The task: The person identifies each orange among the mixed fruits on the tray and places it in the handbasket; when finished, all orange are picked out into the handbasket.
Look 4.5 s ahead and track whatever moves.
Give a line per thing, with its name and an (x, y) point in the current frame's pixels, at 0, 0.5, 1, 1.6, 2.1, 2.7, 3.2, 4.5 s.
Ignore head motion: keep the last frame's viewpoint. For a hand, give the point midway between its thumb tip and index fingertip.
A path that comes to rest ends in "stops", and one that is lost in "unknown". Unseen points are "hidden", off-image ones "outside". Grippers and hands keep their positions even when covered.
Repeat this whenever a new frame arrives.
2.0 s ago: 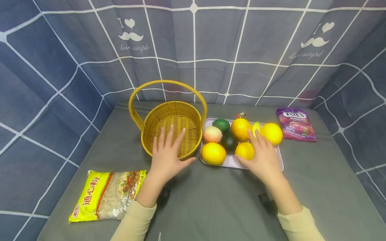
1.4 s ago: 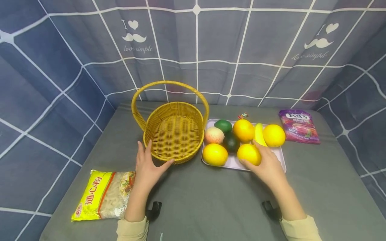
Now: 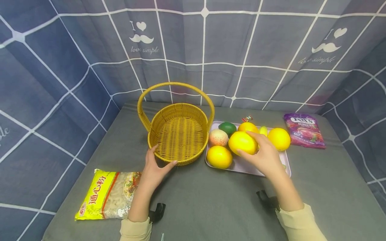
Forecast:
orange: (242, 143) (215, 137) (182, 136) (166, 138) (164, 140) (163, 140) (163, 131) (163, 131)
right hand: (243, 142) (214, 135) (180, 134) (164, 134) (162, 138) (163, 137) (175, 132) (225, 151)

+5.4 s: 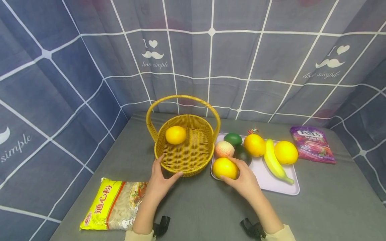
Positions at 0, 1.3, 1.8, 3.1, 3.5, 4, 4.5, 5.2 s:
orange: (225, 169) (180, 149) (173, 150) (171, 155) stops
right hand: (224, 169) (178, 147) (171, 148) (167, 150) (170, 143) (183, 137) (234, 130) (298, 137)

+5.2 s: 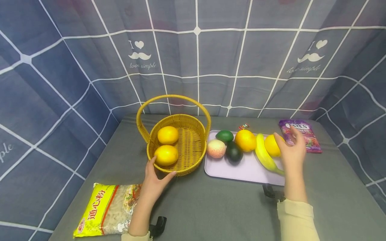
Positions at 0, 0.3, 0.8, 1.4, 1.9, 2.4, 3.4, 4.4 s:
orange: (274, 145) (274, 145) (275, 145) (276, 145) (277, 140) (261, 135) (214, 142) (184, 133)
right hand: (285, 130) (286, 136) (281, 140) (282, 143) (285, 137) (268, 133) (216, 141) (183, 131)

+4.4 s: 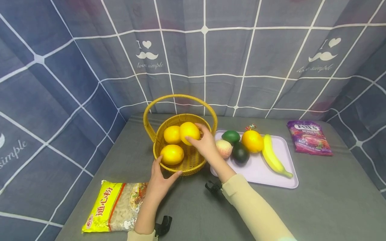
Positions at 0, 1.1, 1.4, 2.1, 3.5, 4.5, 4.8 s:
right hand: (189, 131) (192, 128) (192, 128) (193, 123) (258, 112) (252, 131) (250, 132)

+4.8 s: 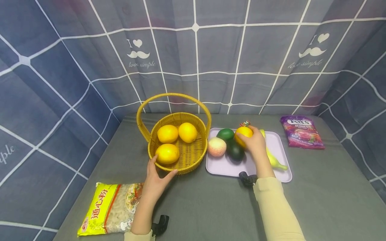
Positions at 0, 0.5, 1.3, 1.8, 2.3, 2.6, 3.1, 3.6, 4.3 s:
orange: (244, 137) (244, 137) (244, 130) (218, 142) (189, 144) (188, 146) (186, 147) (187, 150) (189, 147)
right hand: (244, 129) (244, 130) (245, 122) (216, 135) (187, 138) (185, 140) stops

